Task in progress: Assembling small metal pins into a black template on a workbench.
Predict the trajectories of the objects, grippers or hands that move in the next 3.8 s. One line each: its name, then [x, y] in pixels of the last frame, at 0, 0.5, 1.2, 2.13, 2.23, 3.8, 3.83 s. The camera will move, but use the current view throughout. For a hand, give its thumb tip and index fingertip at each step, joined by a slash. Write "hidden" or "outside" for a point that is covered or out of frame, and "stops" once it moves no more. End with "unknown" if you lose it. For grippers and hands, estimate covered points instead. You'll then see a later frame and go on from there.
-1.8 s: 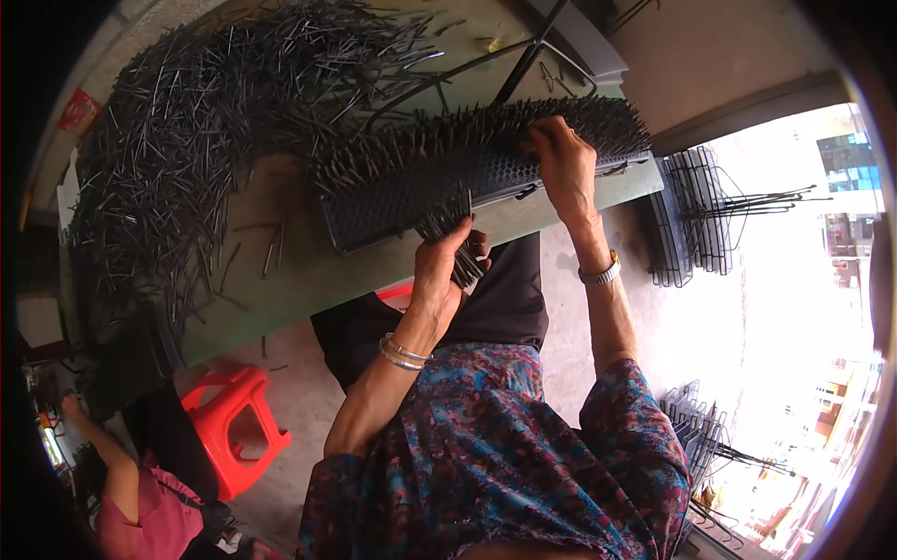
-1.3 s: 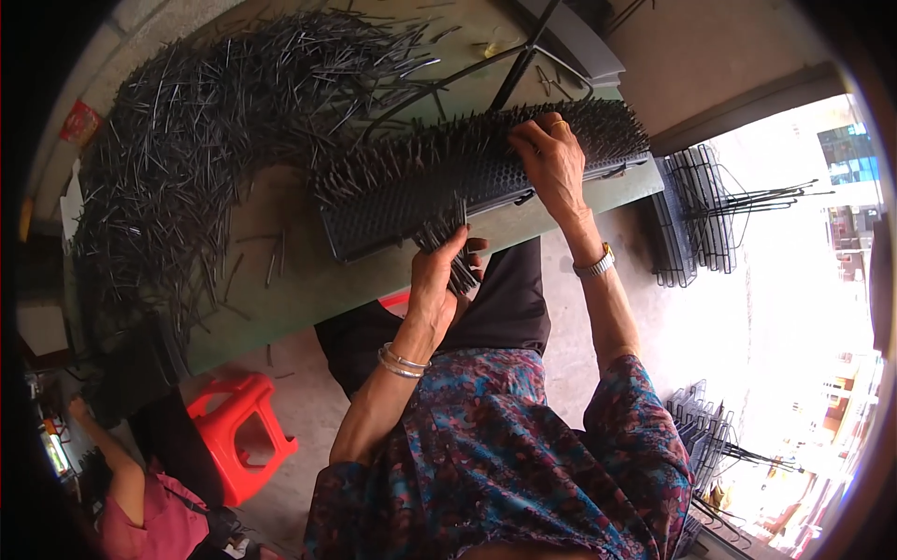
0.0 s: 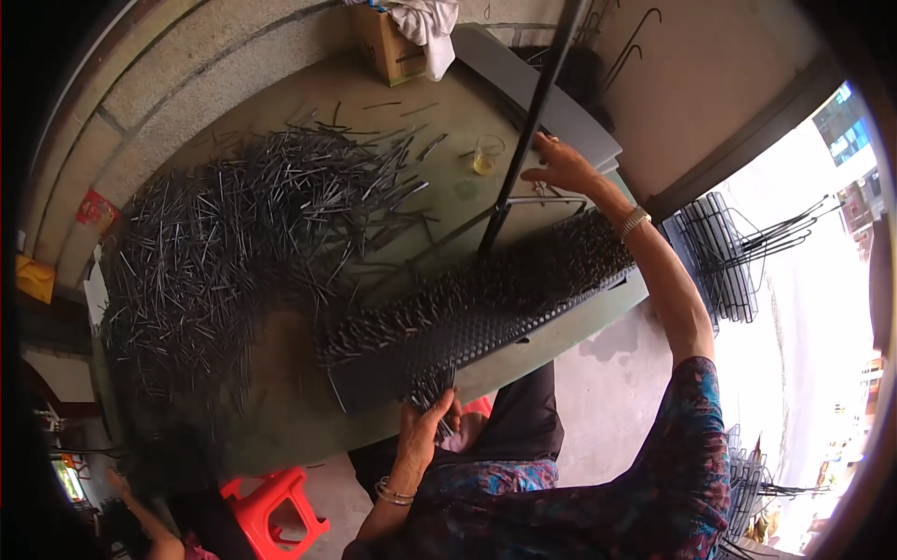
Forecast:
bundle of dark metal pins: [433, 399] [431, 406] [429, 399] [425, 386] [423, 381] [439, 393] [439, 394]
small clear drinking glass: [486, 155] [489, 158] [663, 213] hidden hidden [529, 142] [526, 148]
right hand: [523, 177]/[524, 133] [488, 172]/[488, 143] [635, 261]/[656, 169] outside outside [528, 148]/[541, 121] [521, 153]/[533, 125]

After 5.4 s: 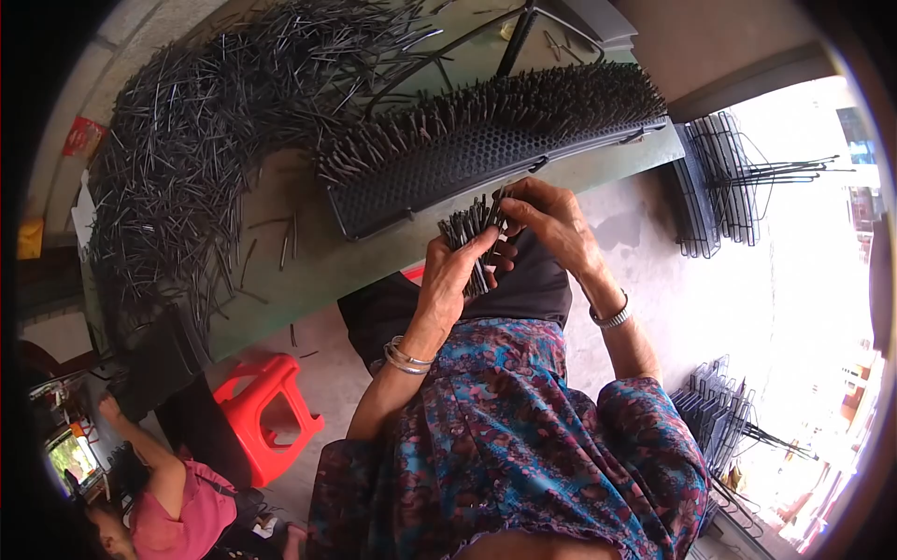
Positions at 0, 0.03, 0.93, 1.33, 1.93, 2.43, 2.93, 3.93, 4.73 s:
bundle of dark metal pins: [471, 238] [470, 238] [463, 217] [464, 215] [468, 218] [467, 220] [472, 221] [490, 231] [494, 231]
small pinch of dark metal pins: [499, 213] [498, 213] [523, 181] [566, 135] [567, 130] [560, 129] hidden hidden hidden
left hand: [493, 225]/[499, 226] [494, 225]/[500, 227] [488, 200]/[493, 202] [472, 194]/[483, 193] [476, 196]/[486, 196] [481, 197]/[491, 196] [486, 201]/[494, 206] [508, 212]/[516, 220] [518, 214]/[526, 220]
right hand: [505, 204]/[503, 206] [507, 202]/[505, 204] [557, 165]/[550, 158] [587, 122]/[586, 117] [580, 118]/[579, 113] [572, 115]/[569, 110] [558, 126]/[558, 116] [606, 126]/[609, 122] [526, 187]/[523, 188]

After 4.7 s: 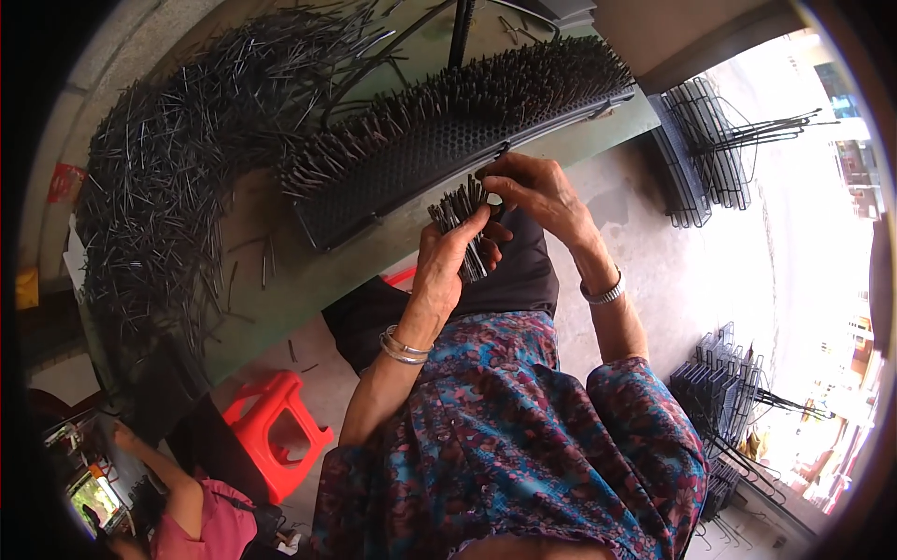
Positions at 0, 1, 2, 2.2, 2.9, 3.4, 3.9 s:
bundle of dark metal pins: [464, 224] [443, 225] stops
left hand: [485, 204]/[496, 210] [465, 203]/[475, 205] [451, 195]/[467, 193] [451, 197]/[465, 198] [449, 192]/[466, 188] [450, 194]/[463, 194] [451, 198]/[465, 197]
right hand: [491, 176]/[490, 177] [483, 179]/[479, 181] [525, 97]/[524, 92] [523, 95]/[523, 90] [519, 98]/[521, 91] [520, 94]/[519, 89] [514, 94]/[507, 86]

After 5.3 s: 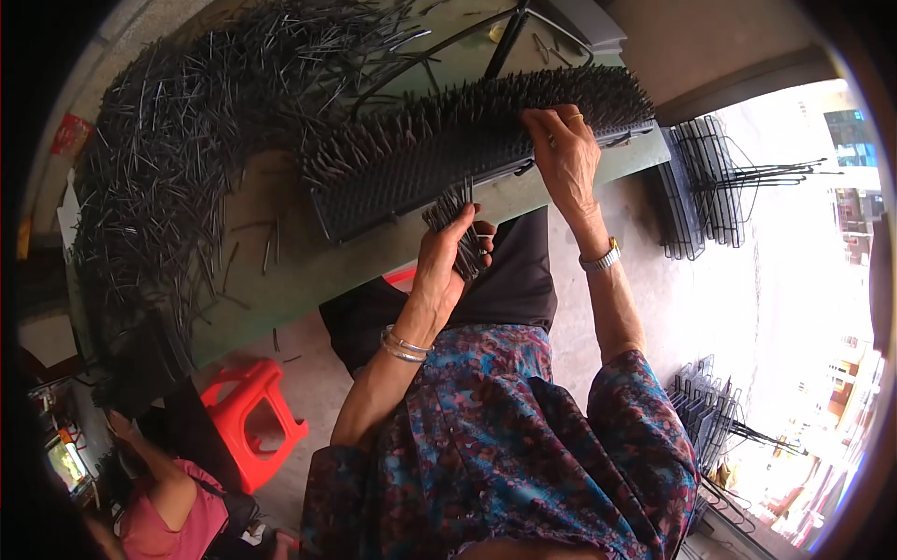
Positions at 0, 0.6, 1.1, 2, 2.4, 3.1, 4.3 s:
left hand: [469, 205]/[479, 210] [476, 207]/[485, 213] [488, 222]/[494, 228] [462, 201]/[473, 199] [464, 200]/[474, 199] [472, 205]/[479, 203] [476, 208]/[489, 209]
right hand: [533, 121]/[531, 113] [491, 183]/[490, 167] [502, 198]/[501, 199] [565, 132]/[565, 127] [548, 135]/[548, 129] [544, 137]/[545, 127] [491, 188]/[484, 185]

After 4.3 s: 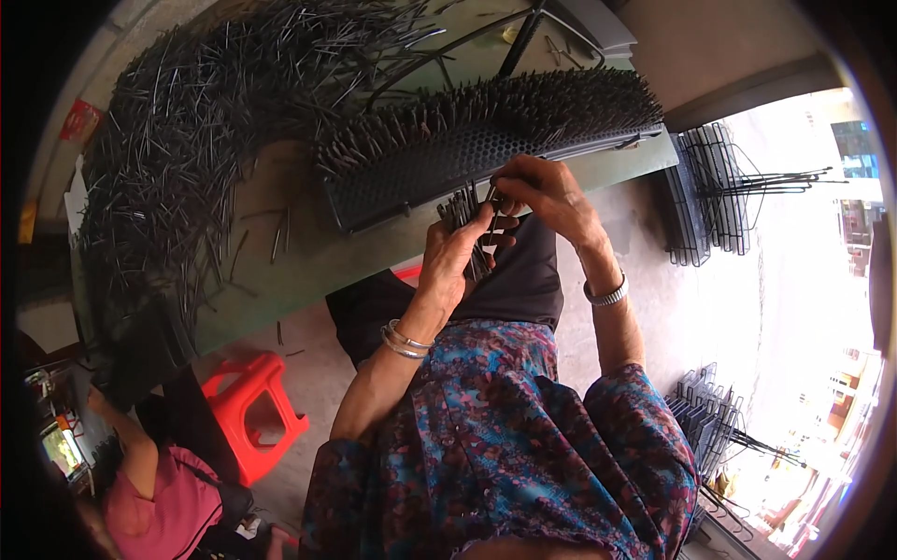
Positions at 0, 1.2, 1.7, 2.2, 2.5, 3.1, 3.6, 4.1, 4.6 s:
left hand: [489, 201]/[501, 203] [490, 201]/[500, 207] [467, 183]/[481, 190] [479, 190]/[494, 189] [473, 193]/[490, 194] [475, 191]/[485, 197] [477, 190]/[486, 197] [489, 196]/[494, 200] [486, 196]/[499, 205]
right hand: [504, 183]/[496, 180] [501, 185]/[494, 180] [546, 134]/[545, 131] [542, 102]/[543, 95] [539, 104]/[540, 97] [516, 106]/[517, 100] [520, 124]/[524, 105] [495, 173]/[494, 170] [495, 177]/[491, 174]

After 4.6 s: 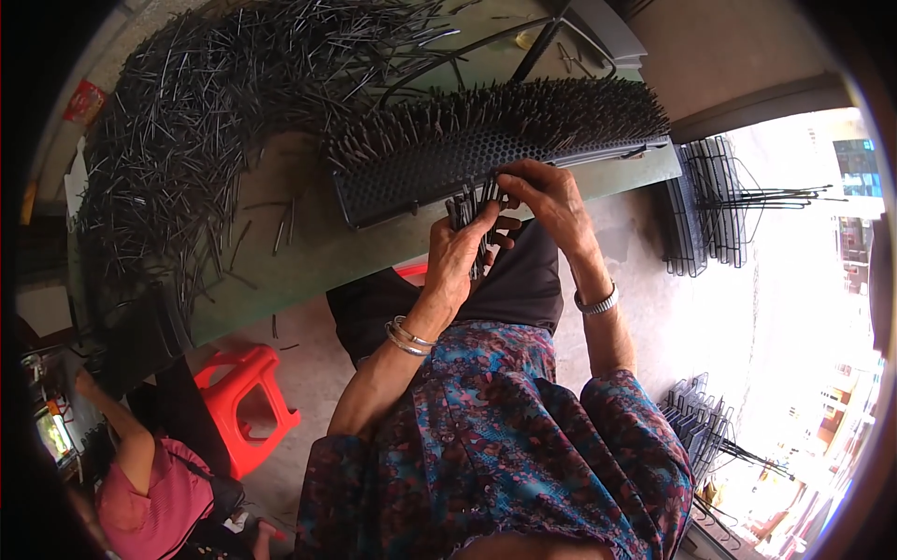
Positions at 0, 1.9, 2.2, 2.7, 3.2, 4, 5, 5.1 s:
left hand: [494, 199]/[506, 208] [480, 194]/[489, 196] [477, 194]/[491, 194] [475, 193]/[488, 196] [478, 190]/[488, 199] [493, 203]/[503, 208] [473, 199]/[486, 205] [476, 195]/[488, 201]
right hand: [504, 180]/[499, 177] [572, 131]/[572, 122] [568, 127]/[569, 120] [569, 125]/[567, 117] [550, 129]/[552, 120] [538, 160]/[544, 141] [560, 125]/[561, 118] [546, 117]/[548, 112]

